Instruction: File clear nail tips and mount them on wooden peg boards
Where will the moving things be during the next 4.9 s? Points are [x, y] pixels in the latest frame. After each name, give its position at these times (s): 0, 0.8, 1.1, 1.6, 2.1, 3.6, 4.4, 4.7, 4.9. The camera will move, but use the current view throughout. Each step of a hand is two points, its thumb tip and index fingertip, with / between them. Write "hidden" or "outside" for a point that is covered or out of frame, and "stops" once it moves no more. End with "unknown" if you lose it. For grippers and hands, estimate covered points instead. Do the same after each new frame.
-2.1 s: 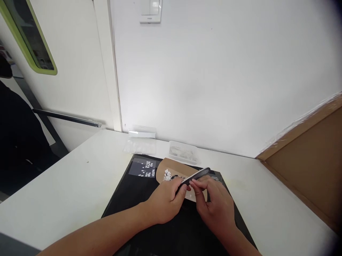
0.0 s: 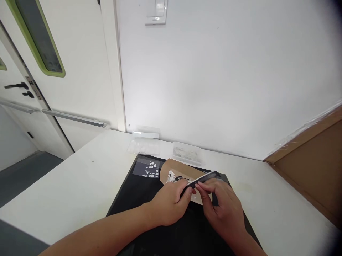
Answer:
black curved nail file: [200, 180] [199, 179] [198, 178] [185, 161] [190, 177] [196, 157] [213, 162] [210, 163] [208, 163]
clear nail tip: [196, 183] [201, 181] [200, 182] [211, 180] [200, 179] [210, 176] hidden hidden hidden
left hand: [192, 189]/[196, 193] [191, 187]/[196, 191] [191, 188]/[196, 189] [177, 169]/[174, 160] [179, 180]/[172, 179] [169, 157]/[174, 150] [160, 155]/[148, 140] [161, 156]/[148, 139] [165, 161]/[154, 143]
right hand: [199, 186]/[200, 188] [200, 184]/[202, 186] [201, 184]/[203, 187] [209, 182]/[212, 179] [202, 183]/[200, 172] [212, 174]/[207, 175] [226, 168]/[222, 170] [220, 170]/[219, 171] [219, 172]/[219, 172]

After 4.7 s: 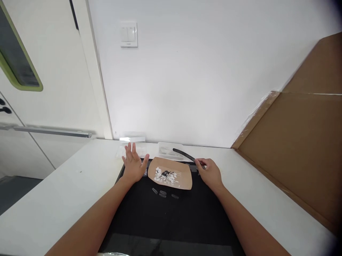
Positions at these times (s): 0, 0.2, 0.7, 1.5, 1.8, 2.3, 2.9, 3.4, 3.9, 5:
black curved nail file: [188, 156] [186, 156] [188, 157] [185, 160] [186, 160] [176, 159] [172, 161] [173, 161] [172, 155] [180, 166]
left hand: [146, 156]/[133, 143] [150, 159]/[139, 146] [151, 161]/[141, 148] [150, 160]/[144, 151] [152, 161]/[151, 155] [167, 183]/[168, 176] [161, 166]/[161, 160] [163, 167]/[162, 162] [159, 162]/[158, 167] [169, 171]/[167, 183]

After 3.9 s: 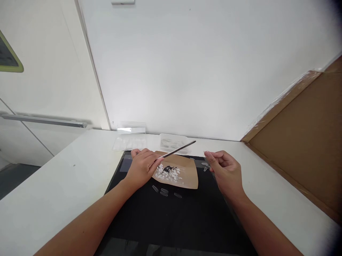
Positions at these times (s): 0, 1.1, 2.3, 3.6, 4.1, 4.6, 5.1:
black curved nail file: [177, 150] [187, 163] [187, 164] [182, 160] [179, 156] [179, 156] [170, 149]
clear nail tip: [205, 153] [200, 157] [196, 160] [192, 161] [205, 165] stops
left hand: [161, 157]/[160, 163] [173, 169]/[170, 182] [173, 169]/[171, 183] [171, 165]/[170, 179] [169, 163]/[167, 175] [168, 163]/[166, 174] [161, 157]/[160, 167]
right hand: [206, 154]/[208, 157] [201, 158]/[204, 161] [197, 161]/[200, 165] [194, 164]/[196, 166] [214, 154]/[213, 153] [225, 155]/[218, 156] [182, 180]/[180, 184]

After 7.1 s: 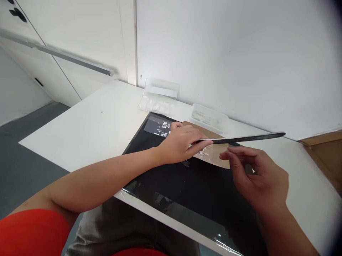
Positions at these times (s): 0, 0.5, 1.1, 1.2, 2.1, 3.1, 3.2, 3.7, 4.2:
clear nail tip: [227, 151] [228, 147] [229, 146] [224, 149] [231, 146] [238, 143] [244, 142] [247, 140] [244, 141]
left hand: [212, 141]/[203, 147] [215, 146]/[203, 154] [214, 148]/[205, 155] stops
right hand: [229, 152]/[229, 148] [228, 150]/[230, 148] [229, 150]/[230, 148] [226, 151]/[226, 148] [232, 148]/[232, 146] [239, 146]/[235, 145] [248, 144]/[244, 144] [255, 143]/[249, 142] [250, 143]/[246, 143]

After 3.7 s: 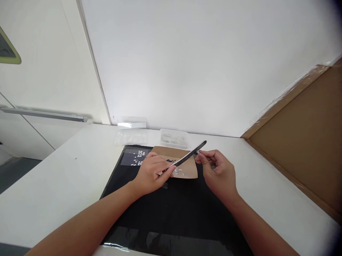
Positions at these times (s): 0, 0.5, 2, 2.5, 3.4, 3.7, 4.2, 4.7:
clear nail tip: [196, 153] [195, 154] [195, 153] [191, 157] [197, 154] [189, 159] [195, 155] [190, 159]
right hand: [200, 154]/[199, 154] [198, 155]/[198, 155] [198, 155]/[198, 154] [192, 159]/[194, 159] [198, 153]/[202, 157] [190, 160]/[194, 163] [195, 156]/[200, 155] [190, 161]/[192, 159]

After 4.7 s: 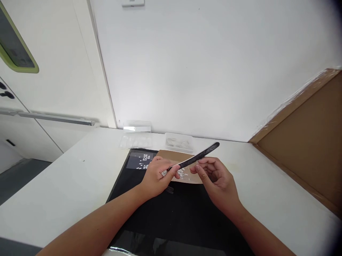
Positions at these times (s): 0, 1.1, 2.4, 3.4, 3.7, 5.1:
clear nail tip: [196, 164] [196, 161] [202, 157] [206, 156] [202, 159] [190, 168]
right hand: [196, 166]/[199, 163] [197, 165]/[200, 162] [202, 160]/[205, 159] [205, 158]/[207, 157] [201, 160]/[204, 159] [191, 170]/[193, 169]

